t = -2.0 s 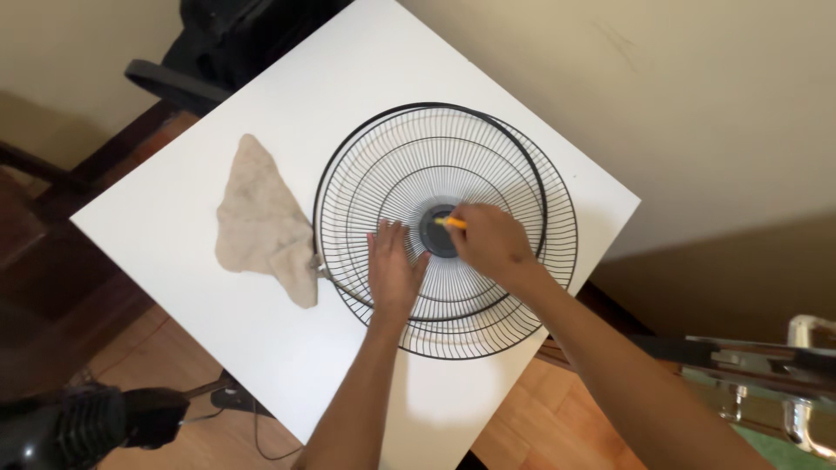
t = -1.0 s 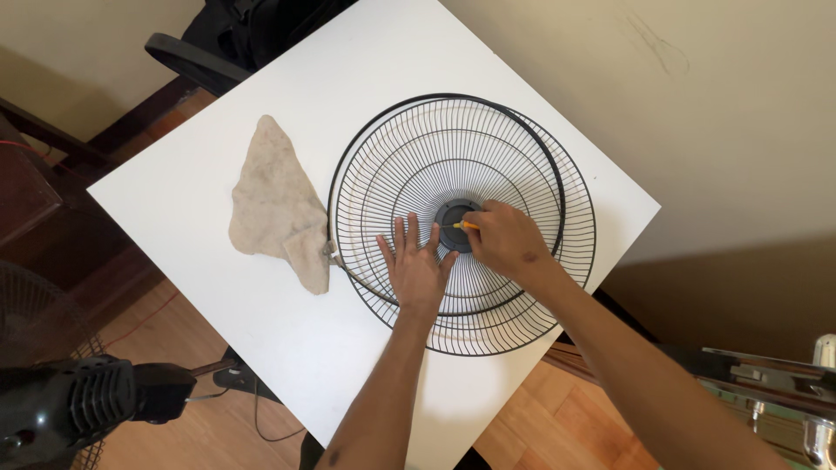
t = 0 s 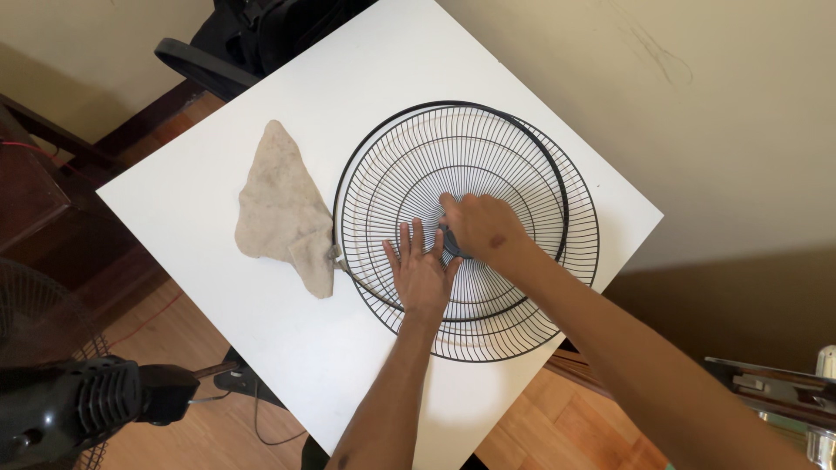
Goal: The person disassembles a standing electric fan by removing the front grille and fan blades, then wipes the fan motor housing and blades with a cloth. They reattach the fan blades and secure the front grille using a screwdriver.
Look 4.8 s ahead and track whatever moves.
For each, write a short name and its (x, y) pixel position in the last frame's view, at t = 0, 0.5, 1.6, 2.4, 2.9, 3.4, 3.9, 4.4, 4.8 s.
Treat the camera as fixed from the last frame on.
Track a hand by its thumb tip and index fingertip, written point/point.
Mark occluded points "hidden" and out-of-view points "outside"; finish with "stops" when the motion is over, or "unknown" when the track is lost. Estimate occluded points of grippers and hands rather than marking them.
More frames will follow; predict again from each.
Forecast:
right hand: (447, 225)/(458, 212) (447, 223)/(451, 202) (473, 220)/(478, 218) (468, 223)/(470, 220) (462, 225)/(464, 222) (446, 230)/(448, 214) (436, 220)/(444, 201) (442, 224)/(439, 206) (446, 222)/(445, 207)

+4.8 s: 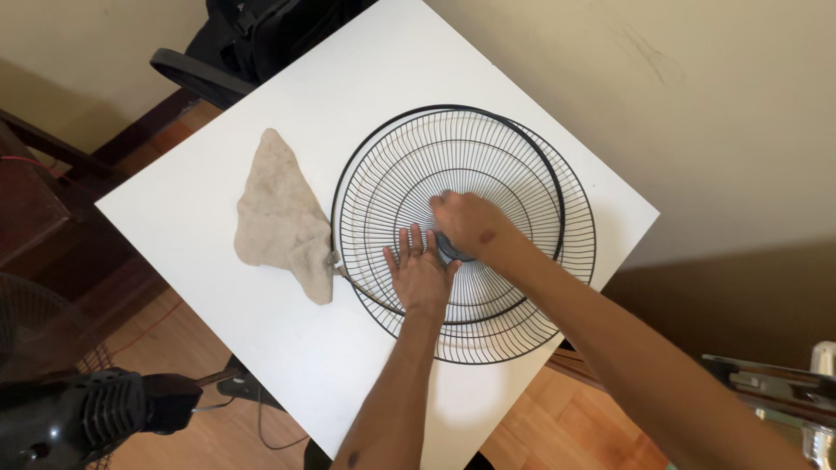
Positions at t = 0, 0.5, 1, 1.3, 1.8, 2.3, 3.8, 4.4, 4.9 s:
black wire fan grille: (460, 235) (460, 235) (459, 238) (459, 238) (460, 242) (458, 239) (464, 241) (463, 246) (440, 220)
orange-handled screwdriver: hidden hidden hidden hidden hidden hidden (537, 208) (608, 264) (584, 250)
left hand: (461, 261)/(429, 231) (458, 264)/(428, 233) (458, 270)/(428, 237) (460, 267)/(428, 235) (459, 266)/(429, 234) (458, 267)/(428, 234) (461, 276)/(451, 233) (479, 278)/(467, 252) (346, 273)/(338, 287)
right hand: (445, 224)/(444, 209) (446, 217)/(451, 205) (440, 225)/(445, 212) (436, 223)/(443, 216) (446, 227)/(460, 221) (445, 227)/(449, 222) (548, 197)/(542, 229) (588, 281)/(580, 281) (554, 267)/(555, 266)

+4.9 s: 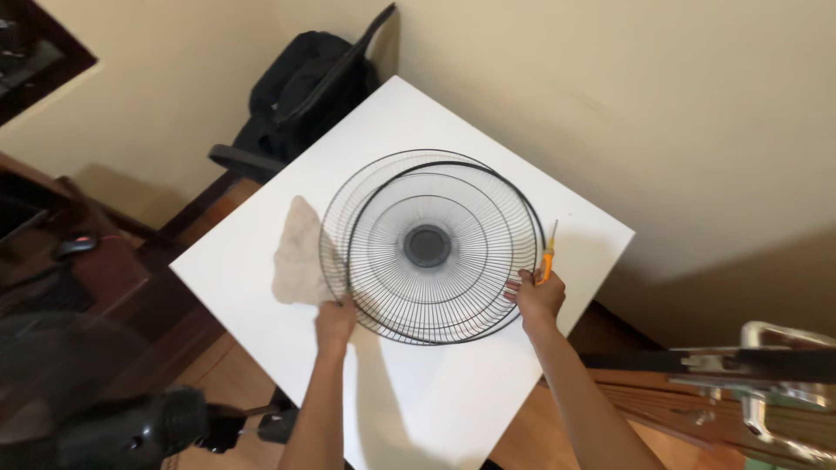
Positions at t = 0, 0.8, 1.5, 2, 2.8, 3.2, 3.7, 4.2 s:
black wire fan grille: (427, 245) (423, 215) (412, 162) (419, 183) (439, 173) (433, 214) (444, 235) (444, 242)
orange-handled screwdriver: (547, 257) (548, 212) (573, 118) (572, 137) (591, 140) (569, 178) (571, 198) (548, 201)
left hand: (350, 295)/(346, 309) (364, 234)/(330, 230) (318, 185)/(317, 180) (342, 236)/(324, 243) (334, 162)/(341, 163) (334, 137)/(347, 139) (343, 263)/(338, 258) (345, 264)/(350, 254)
right hand: (524, 274)/(526, 274) (528, 226)/(546, 231) (534, 117)/(535, 149) (545, 132)/(536, 167) (571, 143)/(562, 162) (539, 189)/(554, 185) (548, 211)/(553, 212) (533, 215)/(541, 217)

